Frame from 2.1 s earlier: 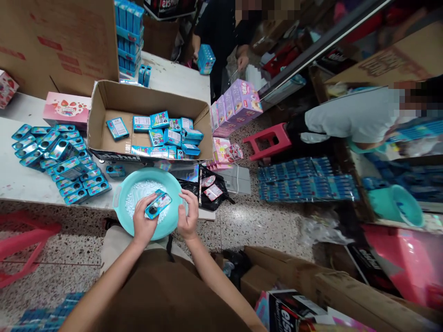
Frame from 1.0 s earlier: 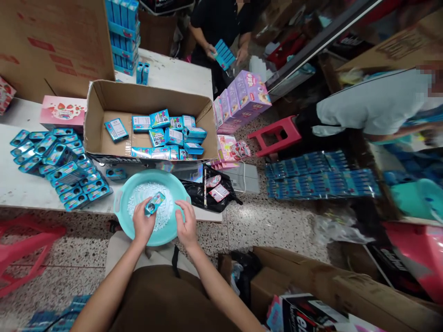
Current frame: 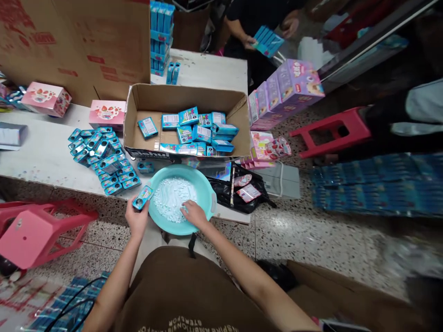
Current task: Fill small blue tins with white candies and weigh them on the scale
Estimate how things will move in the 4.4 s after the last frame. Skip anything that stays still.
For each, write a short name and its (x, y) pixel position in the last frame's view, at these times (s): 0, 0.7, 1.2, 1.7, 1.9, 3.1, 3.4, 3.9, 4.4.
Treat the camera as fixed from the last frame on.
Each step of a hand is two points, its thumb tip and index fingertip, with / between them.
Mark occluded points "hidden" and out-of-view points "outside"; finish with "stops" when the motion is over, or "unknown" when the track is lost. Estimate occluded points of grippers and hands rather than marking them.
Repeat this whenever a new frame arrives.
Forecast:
small blue tin: (143, 197) (127, 214) (127, 219) (128, 226) (129, 226) (111, 189) (115, 190) (109, 192) (111, 198)
teal plastic basin: (181, 199) (181, 199) (181, 199) (181, 199) (181, 199) (181, 201) (194, 196) (187, 199) (183, 195)
left hand: (148, 201)/(139, 196) (134, 216)/(123, 212) (135, 221)/(122, 218) (136, 228)/(123, 224) (137, 229)/(125, 225) (121, 191)/(106, 187) (123, 194)/(110, 187) (117, 197)/(104, 189) (120, 201)/(107, 196)
right hand: (183, 208)/(183, 205) (189, 193)/(186, 190) (181, 189)/(182, 185) (168, 199)/(164, 196) (163, 187)/(161, 185) (200, 217)/(204, 213) (206, 223)/(212, 222) (196, 226)/(198, 225) (191, 221)/(186, 229)

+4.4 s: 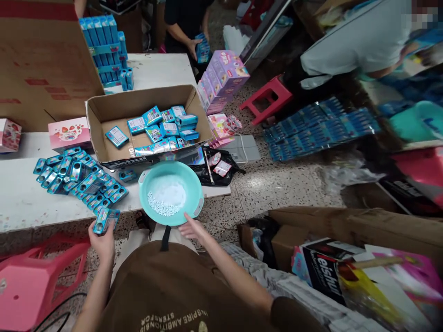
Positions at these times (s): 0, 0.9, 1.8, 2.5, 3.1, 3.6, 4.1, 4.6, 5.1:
small blue tin: (103, 220) (118, 227) (173, 203) (176, 206) (172, 205) (166, 204) (109, 207) (87, 194) (87, 194)
handful of white candies: hidden hidden (185, 192) (187, 197) (183, 197) (175, 197) (186, 199) hidden hidden
left hand: (113, 220)/(98, 220) (127, 228)/(113, 229) (169, 210)/(175, 195) (174, 209)/(177, 197) (173, 209)/(174, 197) (167, 206)/(169, 195) (117, 209)/(107, 205) (97, 202)/(75, 202) (149, 206)/(144, 206)
right hand: (184, 214)/(183, 223) (155, 214)/(160, 216) (193, 174)/(188, 185) (192, 176)/(190, 193) (186, 181)/(183, 194) (179, 180)/(178, 193) (184, 188)/(184, 195) (171, 201)/(170, 206) (176, 209)/(174, 208)

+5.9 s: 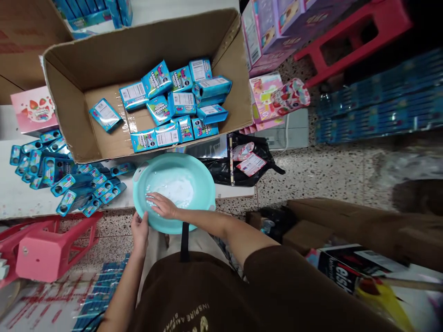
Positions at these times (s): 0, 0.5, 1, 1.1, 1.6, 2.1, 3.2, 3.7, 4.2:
small blue tin: (167, 136) (167, 136) (167, 136) (167, 136) (161, 133) (154, 129) (159, 209) (161, 210) (163, 212)
handful of white candies: hidden hidden (158, 197) (162, 193) (179, 194) (181, 196) (190, 187) (182, 187) (184, 200)
left hand: (148, 212)/(147, 211) (146, 211)/(146, 209) (136, 203)/(121, 194) (129, 188)/(116, 178) (180, 132)/(182, 137) (162, 127)/(165, 131) (163, 223)/(151, 209) unknown
right hand: (152, 209)/(146, 201) (150, 199)/(149, 206) (154, 183)/(153, 190) (159, 180)/(157, 187) (178, 179)/(177, 186) (181, 180)/(179, 187) (190, 171)/(190, 177) (183, 171)/(181, 179) (175, 185)/(179, 193)

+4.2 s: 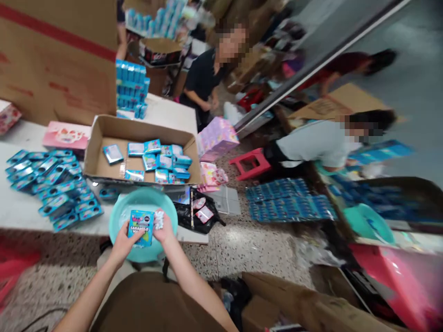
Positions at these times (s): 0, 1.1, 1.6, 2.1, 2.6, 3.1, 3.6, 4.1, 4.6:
small blue tin: (141, 228) (143, 236) (142, 235) (145, 230) (145, 227) (144, 226) (139, 231) (135, 241) (112, 242)
handful of white candies: (159, 220) (158, 227) (154, 225) (155, 221) (157, 219) (155, 221) (147, 226) hidden hidden
left hand: (143, 228)/(137, 220) (135, 245)/(142, 230) (136, 242)/(142, 228) (140, 236)/(144, 222) (143, 234)/(145, 219) (144, 233)/(145, 219) (144, 236)/(141, 223) (137, 245)/(134, 234) (116, 249)/(114, 234)
right hand: (155, 208)/(157, 213) (162, 208)/(161, 220) (157, 205)/(156, 216) (159, 204)/(155, 214) (162, 201)/(159, 213) (165, 201)/(156, 211) (158, 214)/(144, 221) (157, 215)/(144, 220) (137, 220)/(135, 214)

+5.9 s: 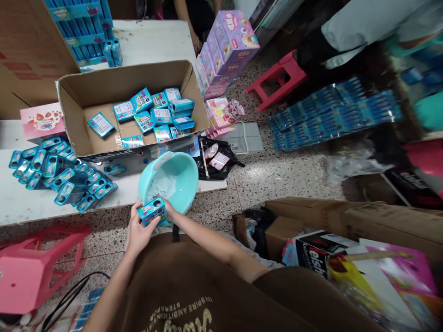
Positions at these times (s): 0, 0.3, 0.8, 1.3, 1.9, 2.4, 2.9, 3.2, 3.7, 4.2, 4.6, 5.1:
small blue tin: (152, 210) (142, 205) (127, 197) (132, 202) (149, 202) (146, 200) (150, 199) (153, 198) (154, 198) (156, 199) stops
teal plastic basin: hidden (166, 187) (156, 189) stops
handful of white candies: hidden hidden (155, 189) (159, 188) (161, 182) (157, 190) (159, 191) (161, 192) (160, 195) (162, 195) hidden hidden
left hand: (158, 217)/(150, 209) (148, 211)/(141, 205) (133, 199)/(125, 193) (139, 206)/(130, 197) (149, 208)/(147, 198) (152, 206)/(146, 196) (150, 205)/(149, 193) (156, 203)/(153, 191) (163, 202)/(156, 191) (156, 204)/(155, 191) (158, 203)/(153, 191) (163, 200)/(156, 189)

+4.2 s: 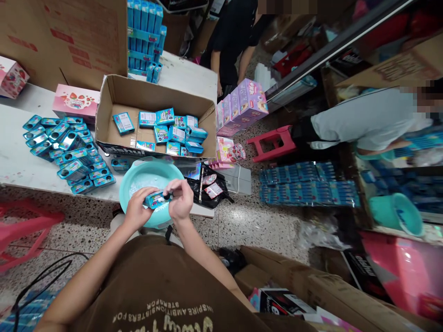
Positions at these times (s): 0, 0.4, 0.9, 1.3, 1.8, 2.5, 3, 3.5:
small blue tin: (156, 199) (154, 198) (158, 197) (152, 198) (100, 206) (118, 206) (117, 205) (116, 204)
left hand: (155, 203)/(158, 192) (156, 204)/(155, 191) (163, 202)/(159, 190) (157, 202)/(153, 191) (113, 209)/(102, 201) (125, 211)/(121, 199) stops
right hand: (182, 179)/(172, 189) (178, 178)/(169, 186) (180, 178)/(171, 185) (183, 183)/(173, 185) (165, 211)/(164, 207) (144, 201)/(140, 200) (142, 210)/(142, 212) (163, 192)/(163, 190)

